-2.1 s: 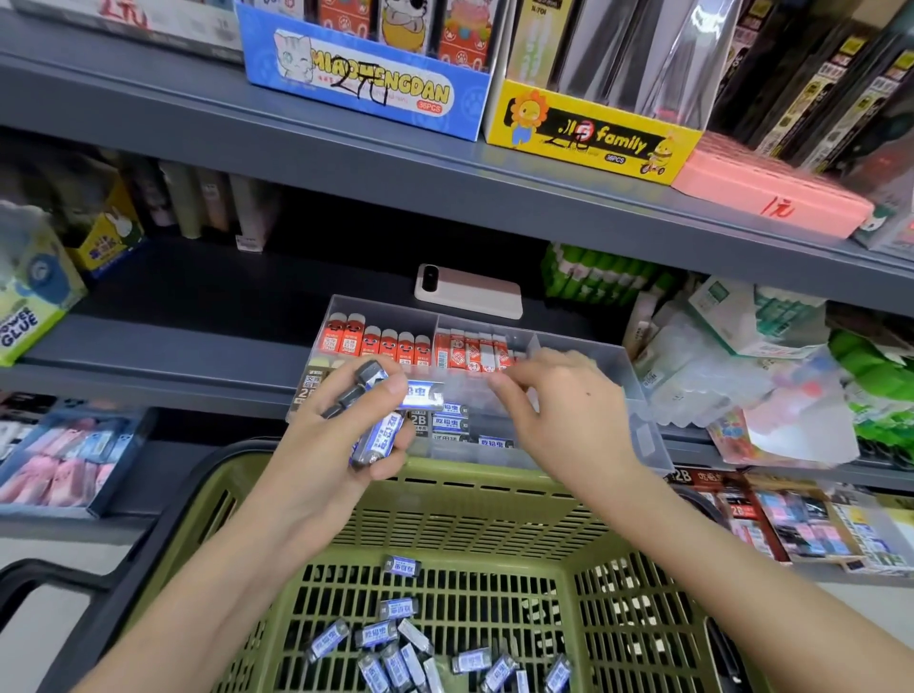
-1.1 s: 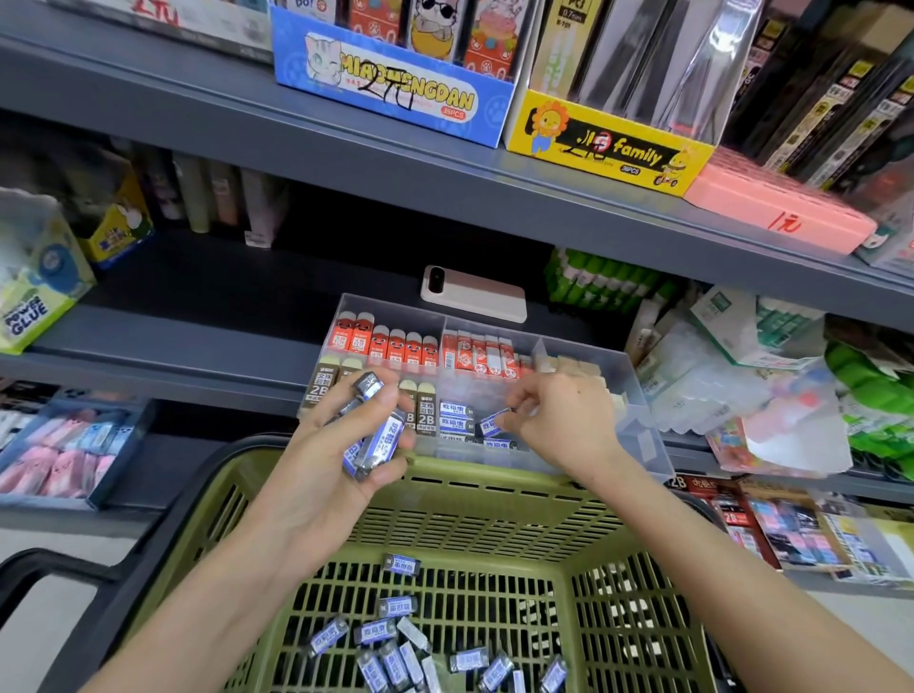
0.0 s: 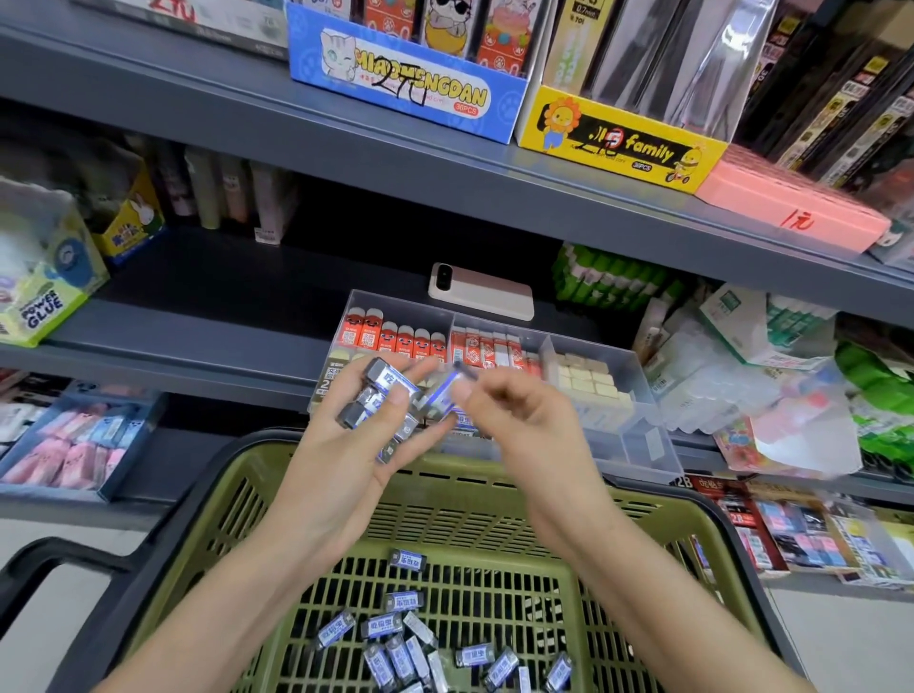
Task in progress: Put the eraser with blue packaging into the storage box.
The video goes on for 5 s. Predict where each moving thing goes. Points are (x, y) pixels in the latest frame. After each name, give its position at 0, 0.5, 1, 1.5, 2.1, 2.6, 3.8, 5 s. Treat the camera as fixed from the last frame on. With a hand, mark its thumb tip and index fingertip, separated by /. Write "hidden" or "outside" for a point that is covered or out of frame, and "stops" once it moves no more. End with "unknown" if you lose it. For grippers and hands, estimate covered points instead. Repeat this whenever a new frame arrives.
bunch of blue-packaged erasers: (380, 407) (384, 410) (387, 412) (384, 414) (386, 411) (386, 412) (432, 436) (421, 409)
blue-packaged eraser: (446, 390) (507, 400) (508, 403) (513, 411) (505, 409) (502, 409) hidden hidden
left hand: (407, 387)/(417, 364) (404, 391)/(420, 366) (408, 397)/(422, 368) (408, 397)/(422, 371) (406, 397)/(411, 378) (406, 395)/(414, 377) (474, 417)/(468, 417) (450, 397)/(465, 386)
right hand: (453, 381)/(451, 397) (512, 395)/(520, 395) (509, 393)/(520, 389) (513, 386)/(528, 394) (508, 386)/(524, 392) (532, 403)/(532, 417) (505, 387)/(489, 380) (514, 407)/(526, 410)

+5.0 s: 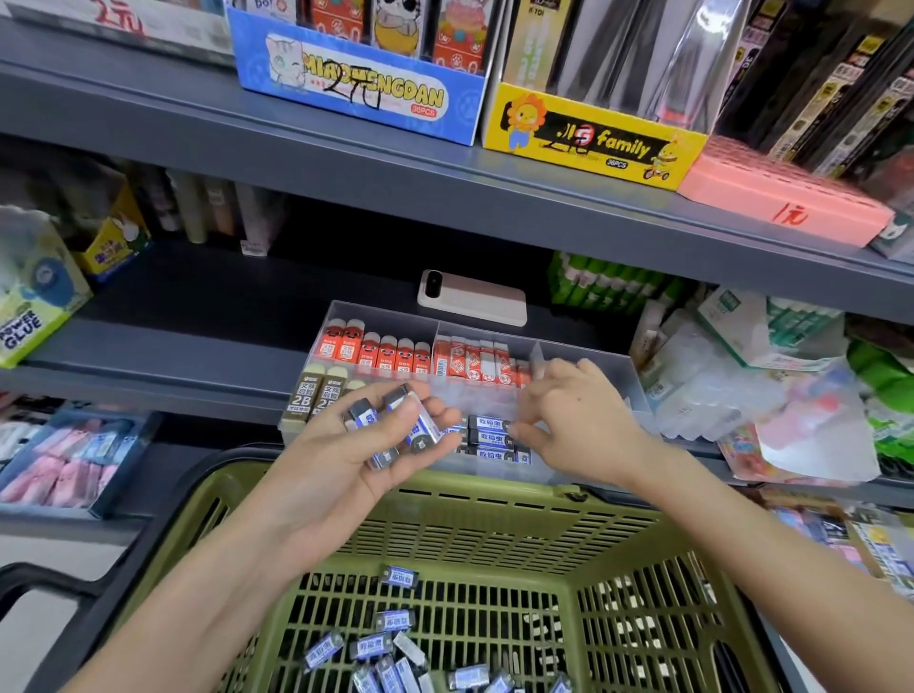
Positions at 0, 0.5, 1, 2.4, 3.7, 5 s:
bunch of blue-packaged erasers: (388, 426) (369, 423) (318, 397) hidden hidden hidden
blue-packaged eraser: (417, 421) (437, 437) (458, 434) hidden hidden hidden
left hand: (418, 413)/(437, 400) (430, 423)/(415, 436) (298, 350)/(362, 344) (383, 434)/(388, 409) (348, 661)/(370, 615) (408, 584)/(420, 632)
right hand: (499, 418)/(513, 420) (426, 415)/(429, 404) (449, 414)/(433, 411) (448, 418)/(459, 423) outside/(412, 628) (473, 684)/(473, 642)

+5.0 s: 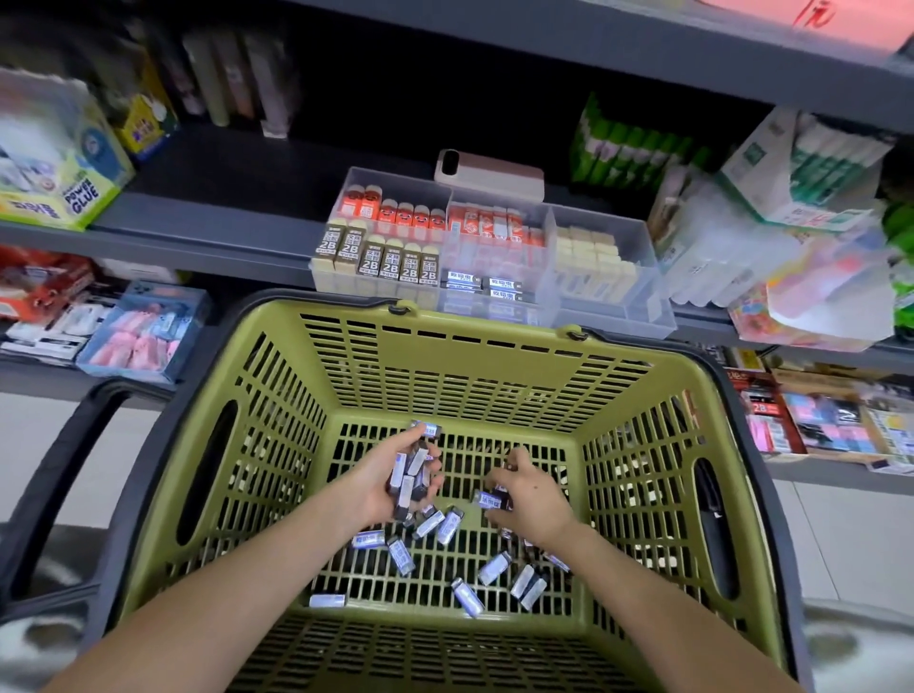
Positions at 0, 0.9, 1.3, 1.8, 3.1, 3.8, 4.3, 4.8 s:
bunch of blue-packaged erasers: (410, 476) (429, 461) (426, 425) (344, 292) (324, 236) (296, 234) (304, 231) (351, 274)
blue-packaged eraser: (488, 500) (508, 513) (506, 487) (510, 247) hidden hidden hidden hidden
blue-packaged eraser: hidden hidden hidden hidden (364, 261) (495, 248) (480, 278) hidden
blue-packaged eraser: hidden hidden hidden hidden (309, 190) (285, 186) (297, 182) (370, 226)
left hand: (430, 427)/(441, 460) (463, 422)/(467, 444) (461, 377)/(471, 400) (369, 212)/(389, 230) (317, 171)/(335, 183) (284, 164)/(313, 179) (289, 162)/(318, 176) (373, 192)/(419, 220)
right hand: (488, 510)/(488, 482) (507, 501)/(501, 495) (500, 498)/(501, 478) (523, 237)/(531, 244) (372, 269)/(387, 262) (499, 246)/(503, 248) (480, 254)/(493, 279) (380, 224)/(382, 219)

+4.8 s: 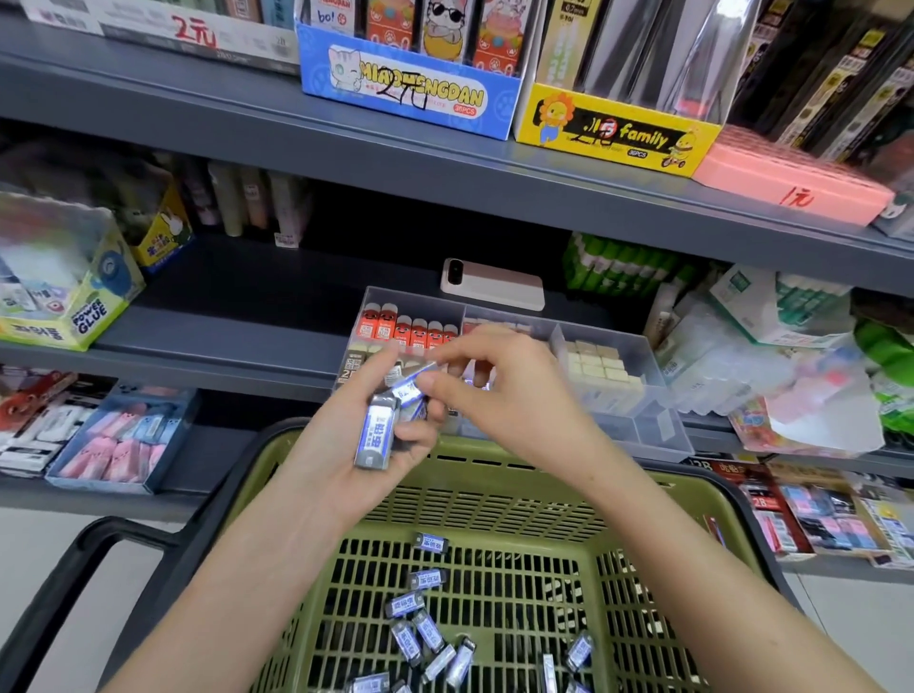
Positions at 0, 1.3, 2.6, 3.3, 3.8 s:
bunch of blue-packaged erasers: (384, 423) (382, 416) (398, 410) (403, 420) (405, 415)
blue-packaged eraser: (411, 384) (520, 401) hidden hidden hidden
blue-packaged eraser: hidden hidden (414, 410) (427, 427) (530, 385)
left hand: (408, 341)/(453, 367) (389, 338)/(430, 368) (393, 340)/(439, 375) (401, 355)/(458, 365) (410, 350)/(466, 378)
right hand: (413, 370)/(414, 361) (457, 373)/(453, 378) (512, 404)/(503, 399) (437, 444)/(405, 401) (531, 385)/(532, 377)

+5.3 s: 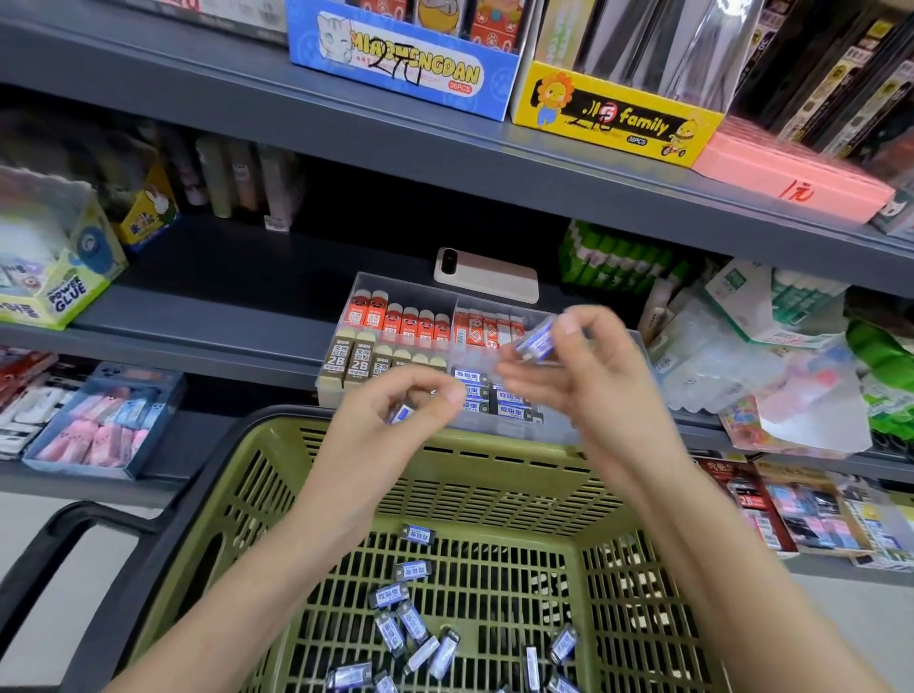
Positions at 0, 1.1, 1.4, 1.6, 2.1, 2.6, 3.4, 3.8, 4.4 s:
bunch of blue-packaged erasers: (404, 414) (449, 387) (462, 390) (474, 393) hidden hidden hidden hidden hidden
blue-packaged eraser: (538, 340) (508, 381) (509, 383) (509, 383) hidden hidden hidden hidden hidden
bunch of blue-packaged erasers: hidden hidden hidden hidden hidden hidden (397, 630) (410, 618) (452, 601)
left hand: (472, 392)/(474, 389) (457, 398)/(450, 364) (471, 416)/(458, 378) (476, 417)/(470, 382) (545, 447)/(521, 405) (537, 463)/(521, 410) (390, 659)/(426, 594) (408, 637)/(418, 584) (461, 557)/(489, 589)
right hand: (549, 316)/(543, 331) (529, 363)/(538, 377) (519, 367)/(533, 377) (514, 340)/(504, 365) (539, 373)/(535, 365) (522, 393)/(522, 384) (438, 680)/(413, 633) (482, 630)/(479, 590) (470, 550)/(476, 542)

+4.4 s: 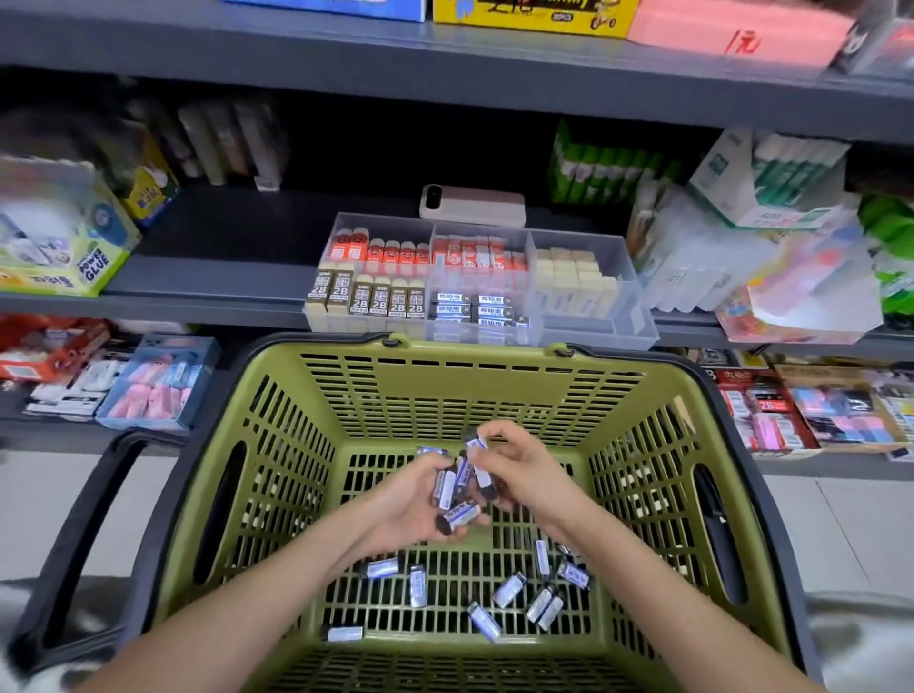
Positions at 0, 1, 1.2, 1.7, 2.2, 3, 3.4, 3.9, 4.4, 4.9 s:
bunch of blue-packaged erasers: (454, 496) (356, 303) (365, 311) (372, 331) (353, 318) (352, 323) (343, 310) (339, 300) (366, 312) (377, 295)
blue-packaged eraser: hidden (347, 277) (359, 284) (435, 235) (448, 308) hidden hidden hidden hidden hidden
blue-packaged eraser: hidden (375, 308) (379, 318) (387, 325) (369, 309) (421, 271) (450, 294) (443, 292) (433, 290) hidden
blue-packaged eraser: hidden (339, 315) (347, 324) (354, 332) (334, 322) (333, 318) (334, 302) (350, 288) (468, 257) (454, 282)
left hand: (459, 459)/(489, 485) (347, 264)/(383, 280) (357, 272)/(396, 289) (360, 280)/(408, 300) (332, 275)/(384, 286) (318, 266)/(378, 297) (318, 272)/(360, 289) (336, 268)/(368, 267) (371, 325)/(377, 271) (347, 295)/(362, 291)
right hand: (464, 450)/(470, 444) (466, 319)/(453, 318) (465, 312)/(456, 327) (433, 226)/(424, 227) (447, 307)/(452, 308) (419, 256)/(423, 251) (466, 276)/(479, 304) (375, 287)/(391, 315) (479, 251)/(485, 252) (470, 265)/(472, 281)

